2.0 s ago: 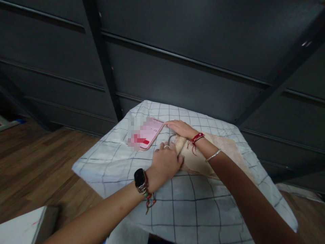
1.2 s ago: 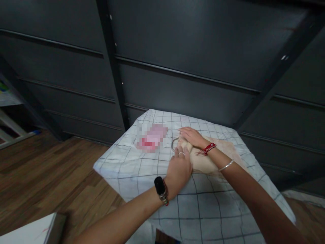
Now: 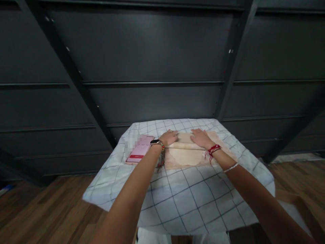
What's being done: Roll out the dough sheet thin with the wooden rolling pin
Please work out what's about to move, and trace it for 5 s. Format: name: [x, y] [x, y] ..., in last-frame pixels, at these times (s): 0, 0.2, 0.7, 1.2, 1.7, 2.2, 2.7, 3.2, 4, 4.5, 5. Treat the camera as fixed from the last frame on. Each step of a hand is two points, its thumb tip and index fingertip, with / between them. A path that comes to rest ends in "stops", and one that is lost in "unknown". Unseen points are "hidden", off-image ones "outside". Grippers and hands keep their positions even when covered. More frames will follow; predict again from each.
wooden rolling pin: [185, 146] [186, 147] [184, 151] [182, 155] [179, 159] [184, 147] [188, 143] [188, 145] [187, 140] stops
right hand: [191, 137]/[191, 132] [191, 140]/[189, 136] [192, 147]/[189, 142] [188, 156]/[188, 153] [186, 165]/[185, 158] [192, 151]/[188, 148] [192, 136]/[192, 137] [194, 140]/[192, 141] [194, 131]/[194, 133] [192, 134]/[191, 134] [192, 131]/[191, 128]

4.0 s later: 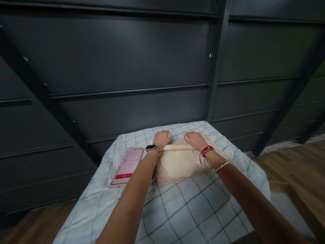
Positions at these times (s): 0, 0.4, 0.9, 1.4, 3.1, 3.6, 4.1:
wooden rolling pin: [179, 147] [179, 147] [179, 148] [183, 154] [177, 144] [180, 148] [183, 154]
left hand: [170, 133]/[169, 136] [172, 138]/[173, 139] [172, 143]/[174, 141] [176, 154]/[177, 154] [169, 135]/[169, 133] [173, 145]/[173, 143] [177, 156]/[175, 153]
right hand: [185, 137]/[186, 138] [184, 140]/[183, 140] [183, 137]/[182, 133] [187, 149]/[182, 146] [179, 131]/[178, 129] unknown

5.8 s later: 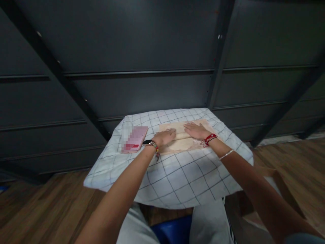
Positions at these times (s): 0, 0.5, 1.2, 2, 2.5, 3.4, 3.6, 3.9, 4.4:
wooden rolling pin: [182, 136] [186, 145] [187, 146] [185, 137] [183, 132] [183, 135] [183, 139] [183, 137] [183, 130]
left hand: [175, 135]/[175, 133] [181, 155]/[179, 141] [178, 146]/[179, 141] [177, 133]/[177, 133] [175, 122]/[174, 125] [177, 129]/[177, 129] [178, 140]/[177, 134] [178, 136]/[175, 131] [178, 120]/[176, 121]
right hand: [185, 130]/[183, 126] [194, 147]/[192, 140] [197, 148]/[192, 143] [190, 133]/[187, 134] [189, 120]/[191, 122] [187, 129]/[187, 129] [189, 140]/[188, 137] [187, 140]/[189, 136] [187, 125]/[189, 126]

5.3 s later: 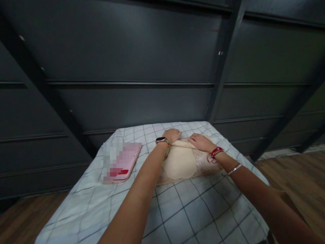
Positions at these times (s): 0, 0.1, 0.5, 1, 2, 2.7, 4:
wooden rolling pin: [185, 144] [185, 145] [185, 151] [185, 150] [187, 142] [185, 155] [189, 144]
right hand: [189, 140]/[189, 142] [188, 142]/[188, 144] [188, 156]/[187, 151] [187, 154]/[189, 148] [190, 138]/[189, 140] [190, 162]/[189, 152] [192, 140]/[192, 140]

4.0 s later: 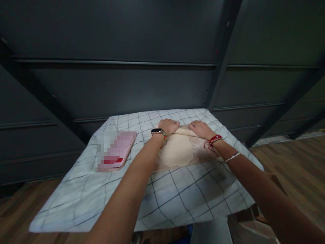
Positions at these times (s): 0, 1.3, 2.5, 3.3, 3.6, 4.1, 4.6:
wooden rolling pin: [186, 131] [191, 138] [189, 138] [191, 138] [192, 135] [194, 133] [189, 137]
left hand: [178, 123]/[176, 127] [191, 124]/[193, 123] unknown
right hand: [189, 128]/[189, 128] [192, 145]/[192, 137] [193, 148]/[189, 140] [192, 145]/[192, 137] [194, 144]/[194, 137] [197, 140]/[193, 135] [189, 147]/[188, 136]

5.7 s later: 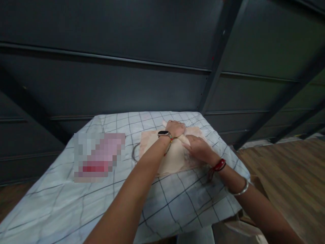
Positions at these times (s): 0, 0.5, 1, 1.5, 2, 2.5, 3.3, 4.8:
wooden rolling pin: [184, 140] [186, 136] [179, 141] [172, 142] [179, 139] [186, 137] [178, 140] [183, 134]
right hand: [183, 145]/[185, 139] [186, 141]/[184, 136] [179, 152]/[177, 139] [174, 160]/[172, 148] [180, 152]/[179, 139] [188, 141]/[185, 135] [177, 154]/[177, 141] [189, 132]/[186, 132]

